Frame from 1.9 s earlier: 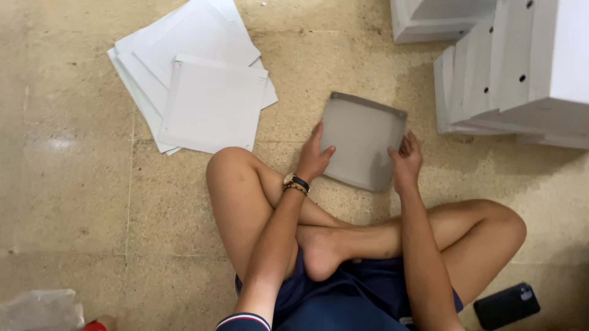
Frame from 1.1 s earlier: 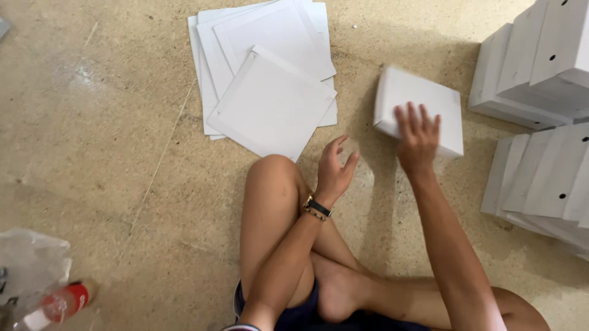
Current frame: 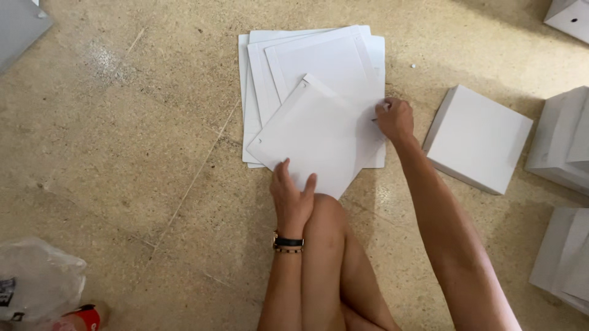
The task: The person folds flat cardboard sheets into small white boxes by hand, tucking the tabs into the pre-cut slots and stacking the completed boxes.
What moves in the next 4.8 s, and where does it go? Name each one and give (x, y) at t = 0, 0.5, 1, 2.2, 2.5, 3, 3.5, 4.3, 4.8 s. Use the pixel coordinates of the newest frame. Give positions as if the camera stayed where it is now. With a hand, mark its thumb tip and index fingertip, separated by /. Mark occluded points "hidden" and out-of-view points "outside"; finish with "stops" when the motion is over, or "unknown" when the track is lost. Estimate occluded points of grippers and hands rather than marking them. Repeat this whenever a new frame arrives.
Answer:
small square white cardboard sheet: (315, 139) (273, 148) (266, 150) stops
grey and white box blank with holes: hidden (315, 76) (315, 85) (517, 207) (470, 253) (477, 251) (445, 272) (462, 256) (472, 255)
left hand: (314, 175)/(287, 158) (329, 174)/(288, 147) (326, 179)/(292, 155) (317, 214)/(358, 243) (395, 250)/(383, 210) (411, 270)/(408, 232) (392, 311)/(388, 271) (416, 313)/(417, 259) (456, 275)/(460, 248)
right hand: (377, 106)/(384, 101) (341, 130)/(344, 118) (360, 132)/(382, 131) outside (450, 324)/(451, 324) (478, 325)/(505, 301) outside/(469, 329) (485, 294)/(513, 291) (497, 288)/(519, 271)

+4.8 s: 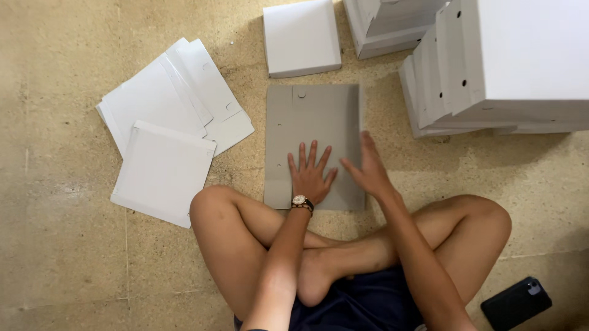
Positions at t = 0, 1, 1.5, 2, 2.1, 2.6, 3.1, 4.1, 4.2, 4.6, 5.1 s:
grey and white box blank with holes: (324, 146) (326, 144) (326, 147) (336, 145) (337, 145) (328, 144) (329, 138) (315, 145) stops
left hand: (336, 169)/(330, 147) (311, 165)/(311, 146) (283, 158)/(255, 148) (326, 139)/(302, 127) (332, 145)/(308, 130) (267, 156)/(253, 131) (311, 162)/(310, 142) (316, 163)/(313, 143) (308, 161)/(307, 143) (304, 162)/(304, 145) (303, 162)/(301, 146)
right hand: (342, 157)/(362, 135) (355, 159)/(358, 136) (325, 166)/(332, 144) (333, 163)/(336, 141) (338, 161)/(341, 139) (336, 162)/(342, 141) (346, 146)/(349, 125) (332, 149)/(355, 132) (318, 150)/(338, 132) (350, 160)/(351, 132) (319, 169)/(324, 148)

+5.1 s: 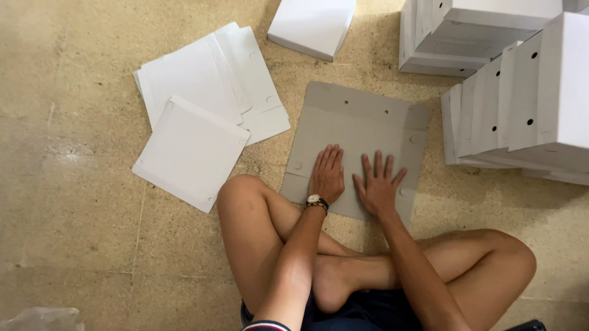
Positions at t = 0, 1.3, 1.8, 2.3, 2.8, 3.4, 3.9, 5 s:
grey and white box blank with holes: (354, 152) (361, 156) (360, 156) (361, 146) (365, 142) (359, 153) (359, 150) (355, 150)
left hand: (341, 166)/(343, 150) (312, 158)/(315, 134) (338, 231)/(357, 180) (347, 185)/(340, 176) (346, 178)/(358, 140) (353, 178)/(336, 156) (355, 185)/(353, 149) (345, 184)/(352, 149)
right hand: (355, 176)/(363, 156) (356, 179)/(365, 157) (360, 179)/(369, 159) (402, 170)/(406, 155) (385, 178)/(394, 157) (340, 225)/(349, 203) (412, 162)/(430, 154) (404, 158)/(423, 129)

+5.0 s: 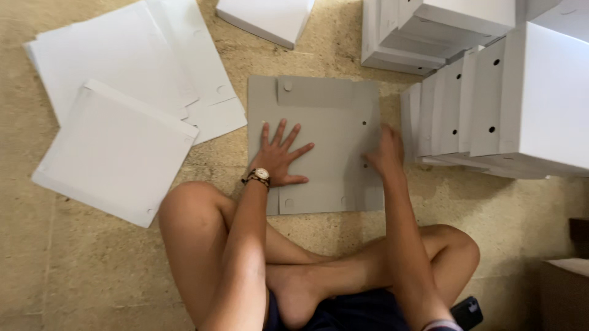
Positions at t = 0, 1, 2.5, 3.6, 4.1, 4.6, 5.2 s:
left hand: (307, 183)/(313, 145) (307, 183)/(311, 144) (309, 177)/(301, 149) (307, 173)/(313, 143) (304, 152)/(312, 134) (294, 149)/(307, 135) (286, 183)/(243, 153)
right hand: (365, 154)/(383, 123) (362, 121)/(361, 80) (264, 112)/(264, 107) (365, 159)/(369, 160) (280, 208)/(277, 189) (281, 173)/(286, 175) (389, 159)/(410, 154)

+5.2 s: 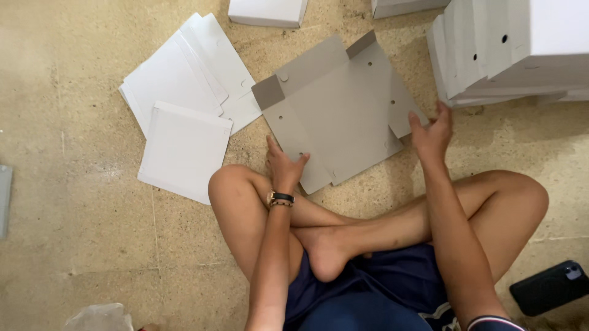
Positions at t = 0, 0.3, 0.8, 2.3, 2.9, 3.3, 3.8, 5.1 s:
left hand: (308, 155)/(266, 135) (301, 160)/(268, 129) (296, 150)/(276, 123) (366, 163)/(359, 160) (369, 130)/(371, 125) (367, 125)/(371, 118) (374, 124)/(374, 124) (383, 133)/(396, 116)
right hand: (414, 112)/(441, 101) (409, 147)/(416, 138) (403, 167)/(399, 136) (372, 146)/(360, 131) (393, 154)/(413, 148) (392, 133)/(389, 139) (394, 125)/(389, 128) (390, 125)/(387, 129)

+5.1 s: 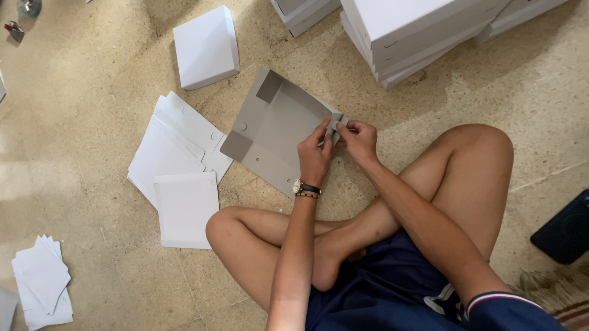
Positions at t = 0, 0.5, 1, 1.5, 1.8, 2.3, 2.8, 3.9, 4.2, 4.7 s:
grey and white box blank with holes: (285, 132) (285, 135) (285, 135) (285, 136) (282, 139) (282, 131) (280, 133) (274, 136) (270, 137) (281, 134)
left hand: (327, 136)/(330, 117) (328, 138)/(331, 120) (327, 138)/(331, 121) (330, 138)/(332, 122) (346, 137)/(334, 120) (337, 152)/(338, 139) (337, 156)/(331, 151) (276, 180)/(272, 183) (287, 170)/(288, 172) (299, 165)/(304, 167)
right hand: (338, 124)/(339, 128) (340, 124)/(340, 127) (336, 124)/(339, 129) (338, 127)/(340, 130) (347, 135)/(339, 127) (345, 142)/(338, 135) (339, 149)/(345, 148) (305, 177)/(303, 175) (312, 167)/(327, 155) (320, 173)/(321, 173)

